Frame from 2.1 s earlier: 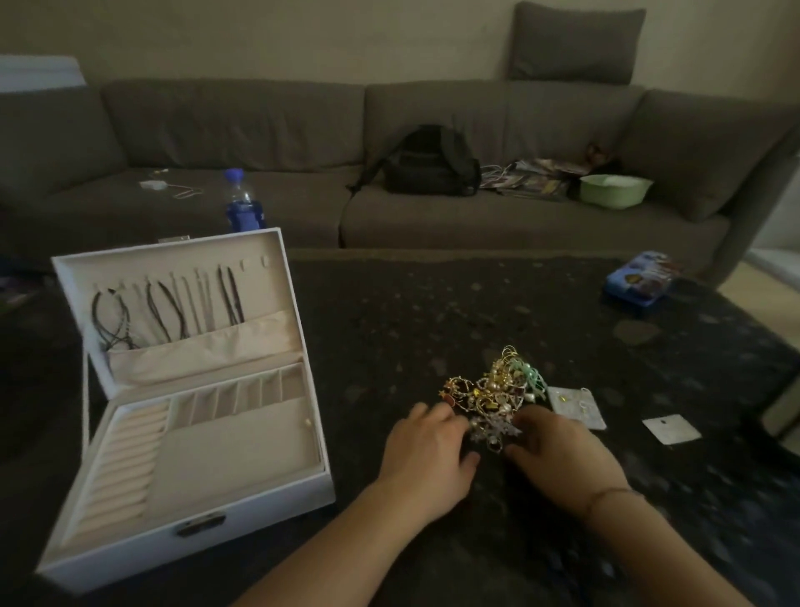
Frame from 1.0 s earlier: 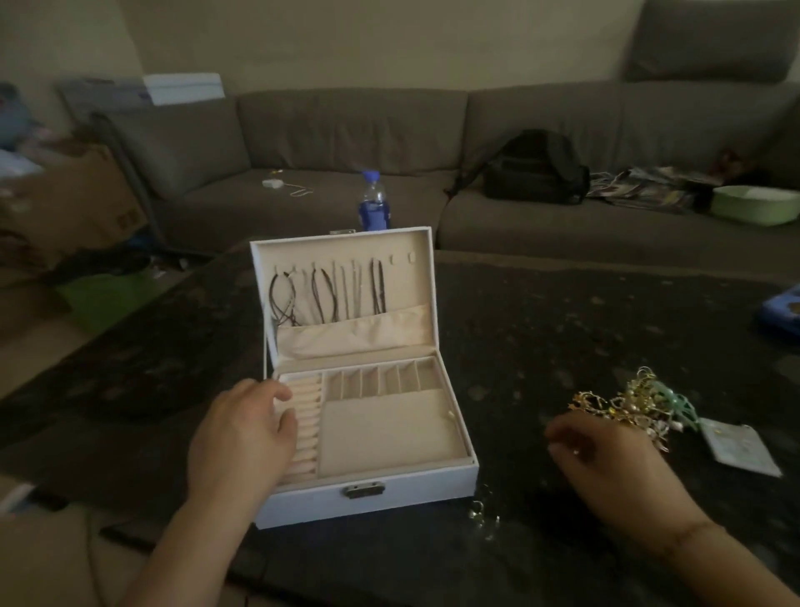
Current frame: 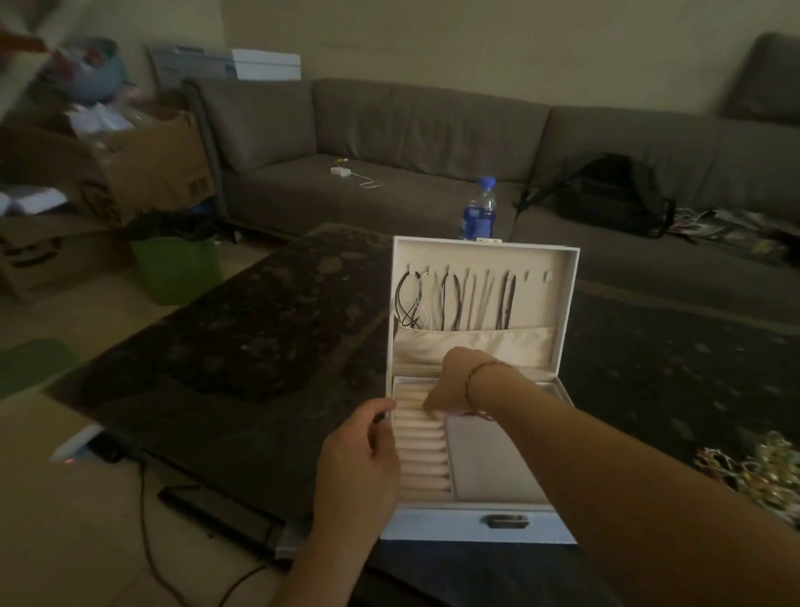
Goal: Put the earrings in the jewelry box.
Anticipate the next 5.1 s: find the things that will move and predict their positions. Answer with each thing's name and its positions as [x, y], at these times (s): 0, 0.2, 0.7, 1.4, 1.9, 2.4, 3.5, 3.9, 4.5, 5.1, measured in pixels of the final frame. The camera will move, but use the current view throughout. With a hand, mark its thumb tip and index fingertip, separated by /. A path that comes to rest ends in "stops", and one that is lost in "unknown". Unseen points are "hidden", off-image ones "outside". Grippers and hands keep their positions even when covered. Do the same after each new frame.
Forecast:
white jewelry box: [481, 382] [481, 382] [481, 382] [474, 393] [482, 387] [503, 390] [517, 384] stops
white jewelry tray insert: [475, 444] [474, 443] [478, 426] [715, 391] [630, 375] [650, 375] stops
mint green earrings: outside outside outside outside hidden hidden outside [750, 523] [741, 535] [740, 527]
left hand: [387, 415]/[401, 400] [380, 420]/[398, 401] [391, 413]/[399, 401] [667, 533]/[639, 497] [656, 521]/[639, 527] [674, 512]/[664, 515] outside outside [795, 553]/outside [790, 525]/outside
right hand: [434, 405]/[448, 396] [426, 406]/[444, 393] [422, 382]/[444, 370] [637, 352]/[669, 341] [586, 347]/[595, 342] [791, 445]/[761, 418] outside outside outside outside

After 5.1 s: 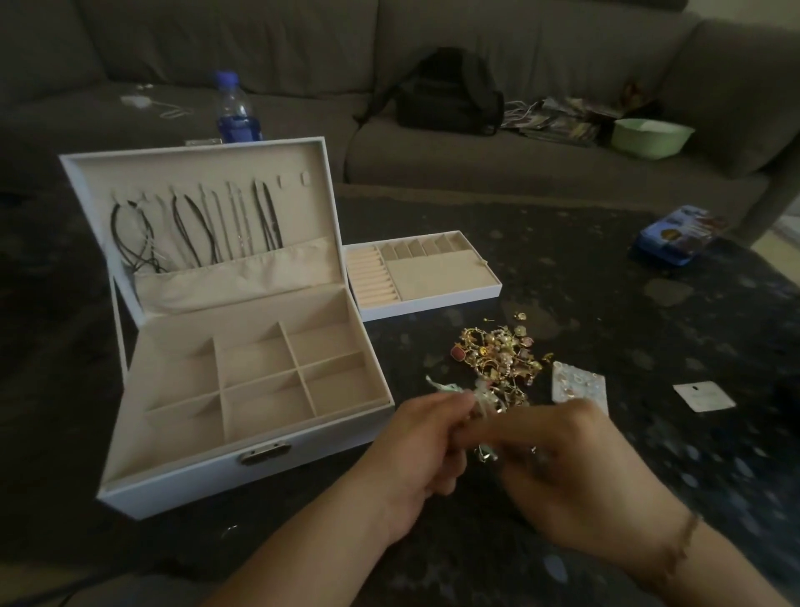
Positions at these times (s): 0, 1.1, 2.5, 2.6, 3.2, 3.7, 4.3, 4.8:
mint green earrings: [465, 397] [222, 323] hidden hidden hidden hidden [170, 375] [170, 375]
card of stud earrings: [579, 387] [579, 387] [554, 394] [569, 390] [588, 390] [277, 376] [266, 419] [284, 420]
left hand: [473, 387]/[494, 418] [203, 331]/[211, 359] [239, 344]/[221, 345] [237, 358]/[212, 369] [240, 367]/[235, 375] [225, 333]/[245, 306] [255, 369]/[298, 337] [258, 364]/[290, 350]
right hand: [507, 456]/[446, 432] [216, 295]/[223, 333] [515, 349]/[496, 339] [565, 370]/[542, 354] [588, 437]/[573, 362] [288, 407]/[263, 370] [293, 367]/[288, 373] [296, 396]/[299, 394]

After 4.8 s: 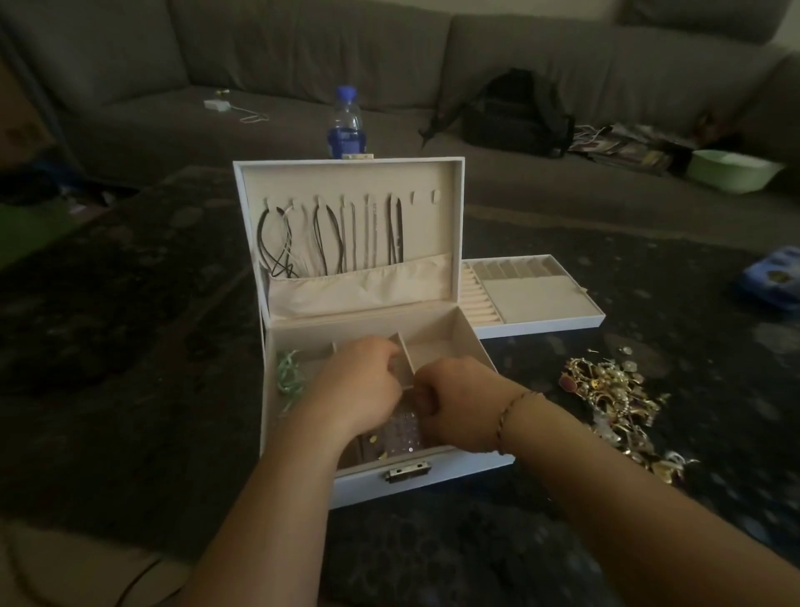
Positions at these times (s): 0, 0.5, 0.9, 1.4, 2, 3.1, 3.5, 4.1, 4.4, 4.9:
card of stud earrings: [394, 436] [366, 426] stops
gold spiral earring: hidden hidden hidden [627, 493] [609, 503] [594, 482] [593, 486] [611, 443] [643, 436] [629, 424]
gold spiral earring: hidden hidden hidden hidden hidden [676, 478] [691, 473] [726, 422] [718, 422] [738, 413]
white flower earring: [610, 436] [610, 436] [610, 436] [610, 436] [610, 436] [623, 466] [653, 476] [677, 476] [693, 525] [677, 454]
left hand: [382, 377]/[407, 366] [511, 373]/[520, 342] [598, 524]/[601, 473] [630, 515]/[612, 517] [625, 486]/[632, 502] [604, 470]/[611, 478] [600, 471]/[613, 485] [644, 484]/[640, 459] [700, 498]/[674, 468] [653, 481]/[660, 446]
right hand: [417, 414]/[417, 412] [608, 399]/[605, 402] [653, 452]/[630, 406] [624, 480]/[619, 469] [660, 435]/[653, 422] [688, 470]/[680, 467] [709, 466]/[691, 462] [746, 416]/[740, 422] [750, 423]/[733, 425] [749, 393]/[756, 417]

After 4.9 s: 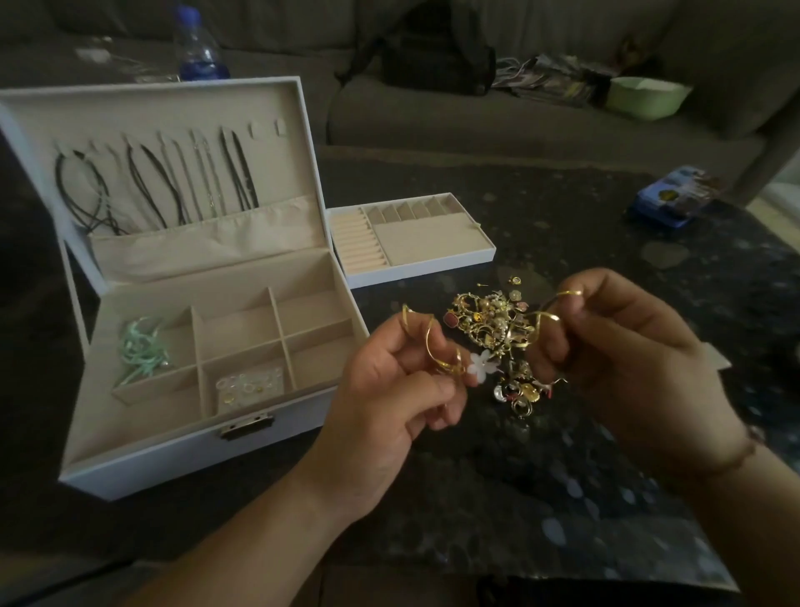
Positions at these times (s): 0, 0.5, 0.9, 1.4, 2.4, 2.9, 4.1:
gold spiral earring: [431, 343] [427, 341] [420, 339] [427, 342] [443, 328] [393, 295] [381, 294]
gold spiral earring: [548, 319] [533, 358] [520, 391] [503, 435] [514, 338] hidden hidden
white flower earring: [482, 367] [477, 379] [465, 373] [463, 382] [450, 428] [424, 382] [438, 369]
left hand: [454, 396]/[457, 361] [468, 384]/[455, 357] [456, 374]/[445, 350] [461, 374]/[457, 355] [460, 350]/[471, 350] [405, 293]/[417, 289] [431, 325]/[416, 305]
right hand: [558, 298]/[561, 320] [494, 387]/[489, 355] [468, 398]/[460, 380] [475, 372]/[467, 391] [519, 304]/[504, 304] [431, 347]/[428, 358] [444, 349]/[430, 347]

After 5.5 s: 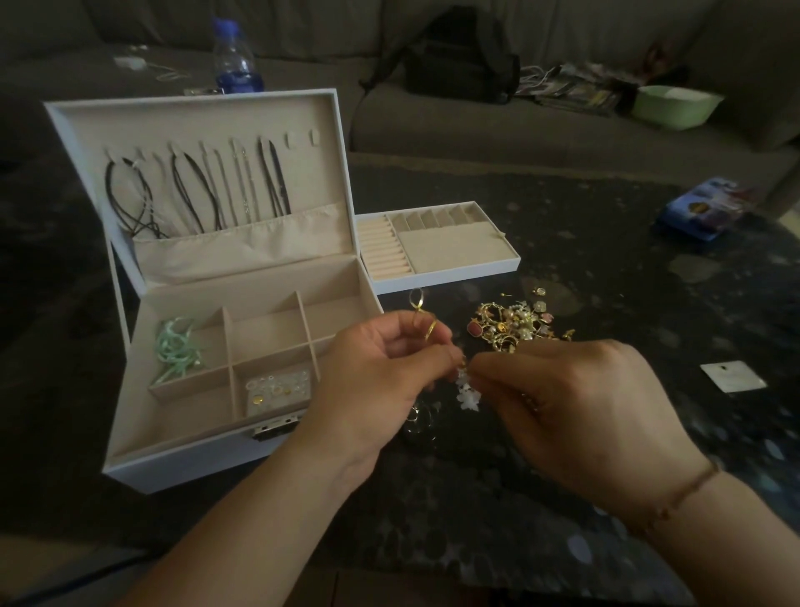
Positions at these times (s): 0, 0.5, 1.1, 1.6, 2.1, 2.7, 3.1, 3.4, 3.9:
gold spiral earring: [426, 319] [417, 317] [447, 317] hidden hidden hidden hidden [256, 328] [278, 305]
gold spiral earring: hidden hidden [523, 347] [395, 307] [292, 313] [277, 327] stops
white flower earring: [466, 390] [458, 399] [489, 432] stops
left hand: [459, 351]/[459, 340] [455, 344]/[457, 332] [441, 324]/[477, 340] [337, 344]/[355, 322] [289, 388]/[303, 388] [365, 391]/[366, 395] [233, 323]/[229, 298] [257, 344]/[263, 346] [304, 296]/[305, 300]
right hand: [485, 375]/[470, 380] [476, 397]/[471, 410] [511, 272]/[476, 295] [332, 246]/[327, 283] [246, 283]/[238, 302] [514, 263]/[496, 259] [608, 311]/[597, 296] [604, 299]/[601, 289] [495, 347]/[497, 347]

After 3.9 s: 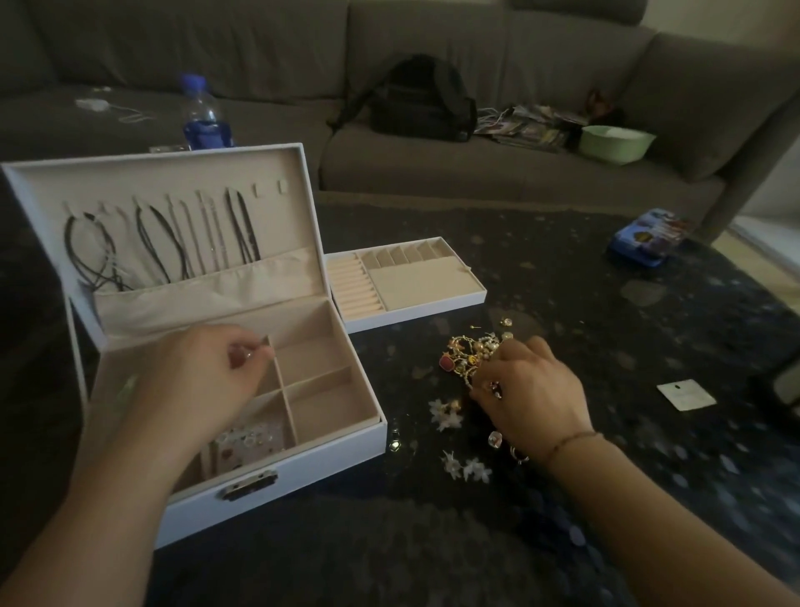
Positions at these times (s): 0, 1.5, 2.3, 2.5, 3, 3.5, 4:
gold spiral earring: [248, 354] [226, 378] stops
gold beaded hoop earring: [475, 373] [413, 360] [413, 364] [412, 363] [414, 362] [415, 363] [416, 355]
gold beaded hoop earring: hidden hidden hidden [467, 372] [469, 352] [471, 333] [436, 354]
orange star earring: hidden hidden hidden [448, 361] [455, 393] [455, 333] [448, 495]
left hand: [274, 343]/[276, 346] [400, 357]/[417, 365] [404, 360]/[417, 365] [403, 359]/[416, 364] [406, 359]/[416, 365] [407, 360]/[415, 365] [415, 358]/[426, 366]
right hand: [466, 381]/[469, 380] [459, 376]/[463, 370] [466, 361]/[457, 340] [454, 377]/[458, 369] [478, 340]/[472, 351] [489, 334]/[474, 338] [452, 351]/[440, 364]

